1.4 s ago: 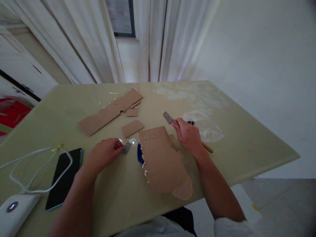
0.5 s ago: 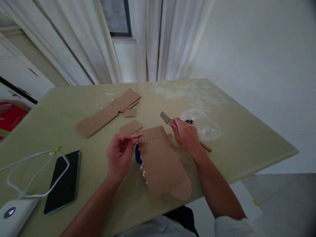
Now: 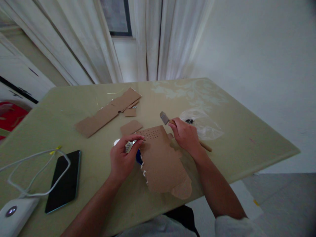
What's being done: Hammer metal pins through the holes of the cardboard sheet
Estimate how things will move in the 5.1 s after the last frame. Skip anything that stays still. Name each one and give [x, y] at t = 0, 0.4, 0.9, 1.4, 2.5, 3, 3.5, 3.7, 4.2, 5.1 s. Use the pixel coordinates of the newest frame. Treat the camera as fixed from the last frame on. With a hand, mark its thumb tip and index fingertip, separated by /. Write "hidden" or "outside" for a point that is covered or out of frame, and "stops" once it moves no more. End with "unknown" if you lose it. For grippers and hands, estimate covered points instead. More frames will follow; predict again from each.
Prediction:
hammer with wooden handle: [181, 129] [181, 129] [181, 129] [181, 126] [174, 127] [174, 128] [173, 128] [173, 129] [174, 127] [173, 129]
right hand: [169, 123]/[171, 125] [169, 123]/[172, 126] [168, 124]/[171, 125] [171, 121]/[171, 126] [156, 128]/[164, 131] [157, 129]/[164, 133] [156, 129]/[164, 133] [157, 130]/[165, 134] [156, 127]/[164, 131] [156, 130]/[163, 133]

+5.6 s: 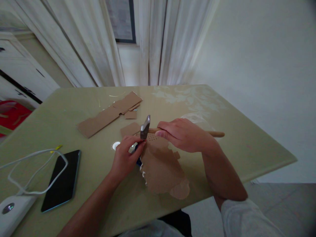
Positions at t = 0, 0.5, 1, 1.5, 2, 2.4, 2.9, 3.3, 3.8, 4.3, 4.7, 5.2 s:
hammer with wooden handle: [172, 132] [172, 132] [172, 135] [172, 134] [171, 135] [180, 130] [185, 133] [183, 134] [182, 134] stops
small metal pin: hidden hidden hidden hidden hidden hidden hidden hidden hidden [129, 149] [127, 140] [136, 137]
left hand: [143, 142]/[145, 142] [144, 143]/[143, 138] [147, 147]/[143, 138] [147, 147]/[144, 137] [148, 147]/[144, 136] [147, 146]/[145, 135] [144, 141]/[136, 127] [140, 137]/[139, 131] [124, 147]/[122, 151] [128, 148]/[126, 151] [128, 139]/[127, 141] [136, 136]/[135, 137]
right hand: [155, 133]/[163, 135] [155, 134]/[162, 136] [155, 137]/[162, 139] [155, 137]/[160, 138] [153, 138]/[158, 138] [165, 125]/[168, 129] [173, 125]/[174, 128] [172, 126]/[173, 129] [171, 126]/[173, 129] [170, 127]/[171, 129] stops

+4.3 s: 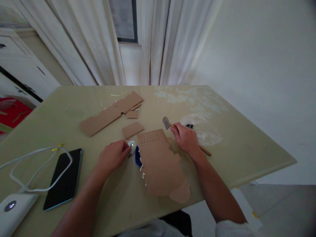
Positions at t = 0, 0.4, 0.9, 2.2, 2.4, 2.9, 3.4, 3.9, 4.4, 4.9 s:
small metal pin: [130, 149] [129, 140] [139, 137] [128, 131] [126, 130] [127, 131] [129, 138] [130, 141] [130, 142] hidden
left hand: [130, 147]/[127, 151] [130, 138]/[128, 140] [139, 135]/[138, 136] [130, 129]/[128, 127] [128, 129]/[126, 129] [128, 130]/[129, 130] [130, 136]/[128, 137] [129, 140]/[128, 142] [130, 141]/[128, 143] [167, 178]/[169, 155]

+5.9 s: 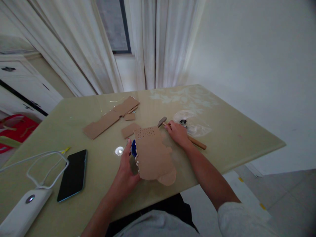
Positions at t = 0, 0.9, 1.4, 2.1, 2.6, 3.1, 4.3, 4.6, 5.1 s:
perforated cardboard sheet: [153, 155] [159, 157] [159, 157] [159, 157] [160, 159] stops
small metal pin: hidden hidden [127, 140] [136, 132] [142, 137] [146, 138] stops
left hand: [146, 167]/[129, 141] [126, 140]/[124, 144] [126, 139]/[126, 142] [135, 130]/[134, 130] [140, 134]/[141, 135] [143, 136]/[145, 136] stops

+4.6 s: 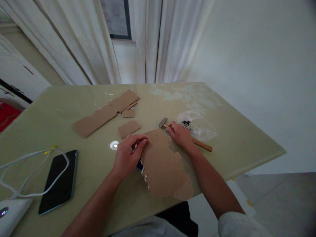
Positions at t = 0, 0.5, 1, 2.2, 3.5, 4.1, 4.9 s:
hammer with wooden handle: [181, 134] [181, 134] [181, 134] [184, 128] [180, 134] stops
right hand: [167, 128]/[169, 128] [167, 129]/[169, 127] [167, 129]/[169, 128] [173, 118]/[172, 121] [160, 132]/[167, 138] stops

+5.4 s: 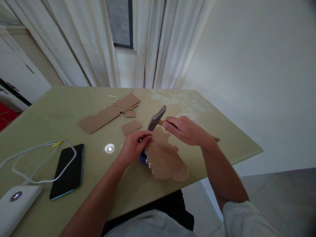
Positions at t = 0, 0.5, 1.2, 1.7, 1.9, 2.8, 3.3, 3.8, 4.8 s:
hammer with wooden handle: [179, 128] [178, 131] [179, 130] [178, 132] [180, 133] [180, 133] [179, 134] [177, 137] [179, 127]
left hand: [150, 136]/[153, 135] [150, 136]/[152, 136] [150, 137]/[153, 137] [151, 137]/[153, 137] [151, 138]/[153, 137] [154, 142]/[152, 135] stops
right hand: [163, 125]/[168, 131] [161, 128]/[167, 133] [161, 127]/[167, 132] [161, 131]/[167, 135] [162, 131]/[167, 135] [162, 131]/[167, 135] [161, 133]/[167, 137] [160, 135]/[165, 139] [166, 121]/[170, 129]

